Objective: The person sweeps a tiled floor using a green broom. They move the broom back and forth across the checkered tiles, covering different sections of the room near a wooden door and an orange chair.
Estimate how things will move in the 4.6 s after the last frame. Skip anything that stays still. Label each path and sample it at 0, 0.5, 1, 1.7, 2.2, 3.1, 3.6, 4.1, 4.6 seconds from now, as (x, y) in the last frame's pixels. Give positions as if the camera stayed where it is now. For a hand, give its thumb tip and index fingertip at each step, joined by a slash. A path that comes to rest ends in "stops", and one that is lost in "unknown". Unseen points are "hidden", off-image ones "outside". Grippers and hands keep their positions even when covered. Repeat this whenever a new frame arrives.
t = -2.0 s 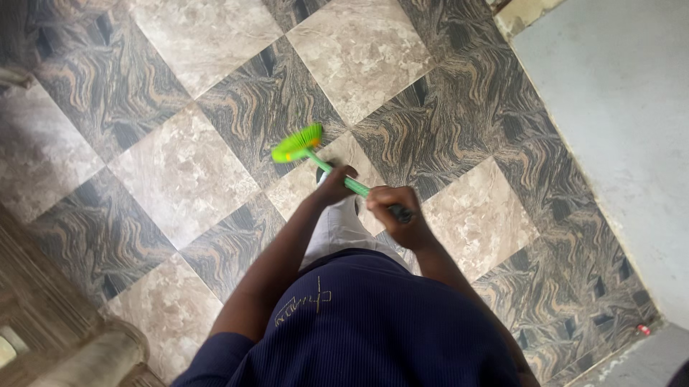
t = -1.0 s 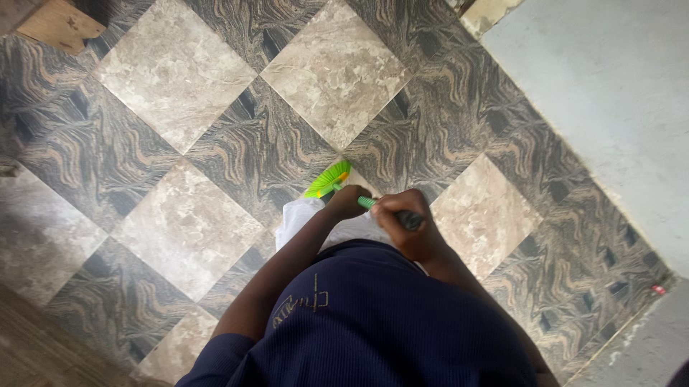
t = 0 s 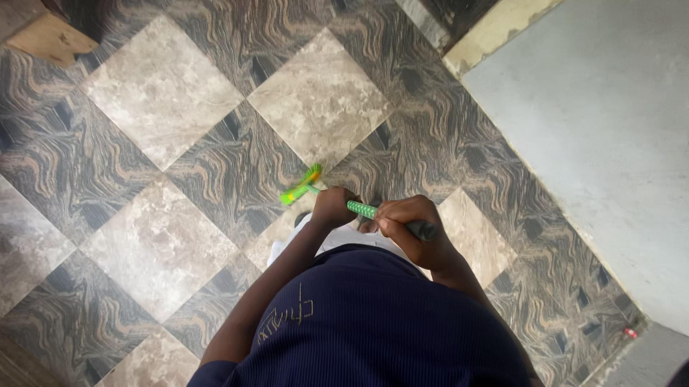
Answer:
green broom: (318, 192) (326, 186) (311, 170) (334, 185) (357, 185) (341, 173) (348, 140) (397, 148) (407, 160)
left hand: (358, 207)/(356, 204) (356, 197)/(351, 194) (338, 184)/(339, 176) (369, 191)/(363, 195) (377, 206)/(376, 198) (377, 196)/(371, 195) (377, 170)/(367, 149) (420, 164)/(412, 157) (433, 168)/(429, 170)
right hand: (380, 221)/(392, 233) (371, 208)/(376, 206) (370, 220)/(376, 227) (401, 242)/(419, 248) (409, 235)/(414, 237) (394, 216)/(400, 214) (405, 193)/(417, 202) (489, 185)/(515, 188) (493, 149)/(499, 160)

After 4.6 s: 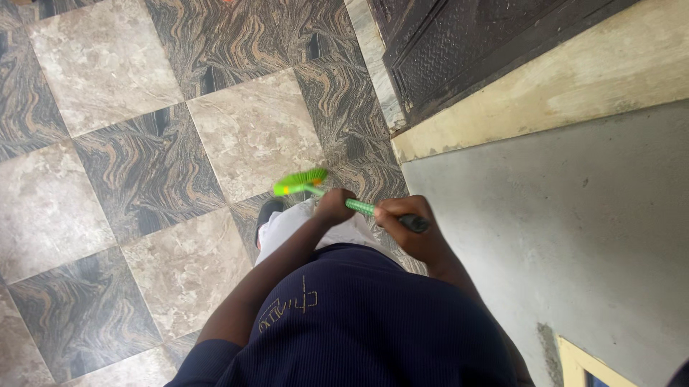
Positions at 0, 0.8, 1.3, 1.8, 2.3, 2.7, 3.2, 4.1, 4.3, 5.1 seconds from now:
green broom: (322, 193) (354, 185) (353, 150) (366, 170) (399, 146) (424, 152) (443, 182) (410, 275) (428, 294) (452, 315)
left hand: (357, 206)/(353, 207) (382, 202)/(382, 200) (378, 172)/(367, 172) (391, 202)/(391, 202) (408, 184)/(410, 162) (436, 176)/(425, 170) (453, 190)/(440, 191) (424, 260)/(419, 269) (446, 267)/(439, 280) (471, 288)/(459, 297)
right hand: (378, 215)/(381, 226) (407, 214)/(411, 226) (397, 221)/(408, 232) (446, 221)/(452, 241) (434, 186)/(431, 203) (464, 201)/(473, 210) (510, 212)/(514, 233) (472, 337)/(494, 342) (534, 368)/(539, 374) outside

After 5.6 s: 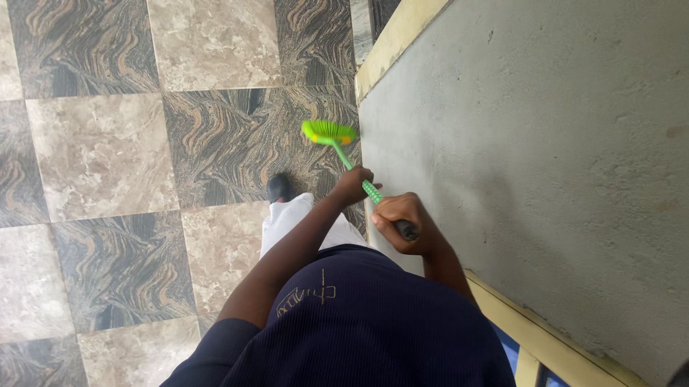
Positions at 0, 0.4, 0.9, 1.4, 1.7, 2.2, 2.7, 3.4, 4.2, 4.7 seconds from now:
green broom: (351, 168) (350, 183) (325, 204) (314, 186) (300, 215) (286, 179) (249, 191) (228, 170) (207, 124) (205, 115)
left hand: (380, 186)/(367, 186) (386, 197)/(379, 198) (364, 206)/(358, 204) (347, 188)/(342, 191) (349, 205)/(344, 205) (330, 183)/(327, 185) (318, 186)/(315, 187) (300, 166)/(297, 167) (279, 128)/(276, 137) (263, 129)/(261, 136)
right hand: (378, 218)/(400, 231) (408, 238)/(426, 251) (371, 255)/(397, 249) (346, 284)/(364, 276) (345, 254)/(366, 248) (289, 265)/(307, 262) (267, 246)/(284, 250) (237, 175)/(253, 175) (210, 120)/(233, 108) (195, 154)/(216, 143)

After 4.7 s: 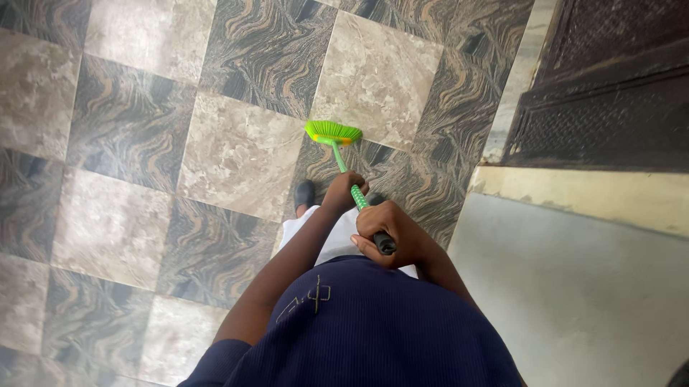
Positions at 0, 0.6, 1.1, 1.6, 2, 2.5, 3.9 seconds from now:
green broom: (344, 170) (339, 180) (323, 212) (310, 223) (262, 224) (254, 182) (262, 180)
left hand: (366, 187)/(359, 190) (355, 207)/(348, 207) (352, 226)/(345, 226) (339, 231)/(335, 232) (307, 230)/(300, 228) (293, 198)/(287, 194) (306, 187)/(296, 187)
right hand: (357, 240)/(382, 243) (349, 246)/(354, 260) (338, 279)/(345, 296) (308, 326)/(311, 335) (285, 278)/(289, 296) (223, 261)/(236, 275) (259, 254)/(277, 274)

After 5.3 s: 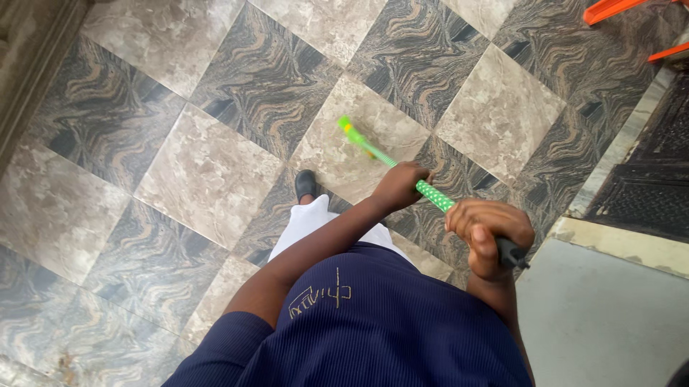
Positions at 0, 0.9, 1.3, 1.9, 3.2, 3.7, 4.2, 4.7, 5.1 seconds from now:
green broom: (393, 164) (341, 133) (317, 157) (360, 118) (327, 74) (254, 110) (268, 80) (267, 99) (263, 130)
left hand: (432, 182)/(421, 185) (368, 165)/(362, 166) (349, 180)/(341, 181) (382, 148)/(374, 144) (359, 108)/(347, 115) (301, 151)/(297, 148) (301, 118)/(292, 122) (306, 139)/(297, 139) (294, 166)/(290, 158)
right hand: (478, 228)/(472, 244) (333, 213)/(347, 225) (331, 213)/(352, 223) (365, 171)/(389, 179) (326, 141)/(342, 149) (266, 141)/(275, 151) (217, 141)/(235, 158) (252, 180)/(263, 193) (230, 196)/(251, 206)

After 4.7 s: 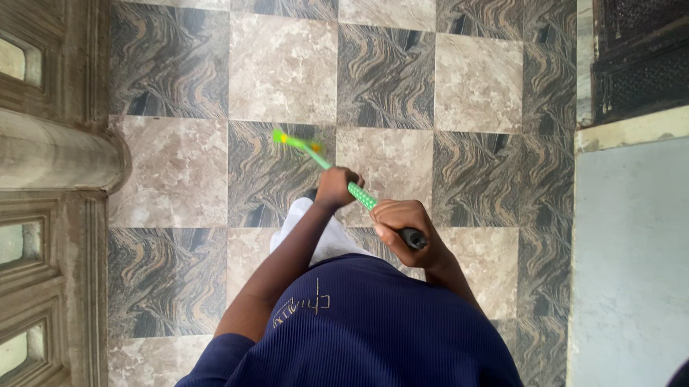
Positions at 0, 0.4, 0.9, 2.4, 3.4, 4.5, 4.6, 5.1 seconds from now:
green broom: (328, 167) (331, 194) (313, 182) (245, 170) (223, 165) (150, 130) (138, 128) (118, 156)
left hand: (361, 183)/(352, 187) (357, 211)/(350, 207) (343, 193)/(338, 194) (287, 187)/(284, 187) (274, 181)/(269, 181) (214, 161)/(210, 165) (198, 157)/(194, 159) (187, 182)/(182, 187)
right hand: (382, 230)/(394, 237) (359, 257)/(381, 255) (333, 250)/(341, 243) (225, 244)/(251, 244) (232, 183)/(252, 189) (123, 197)/(146, 199) (107, 202)/(129, 199) (101, 217)/(127, 213)

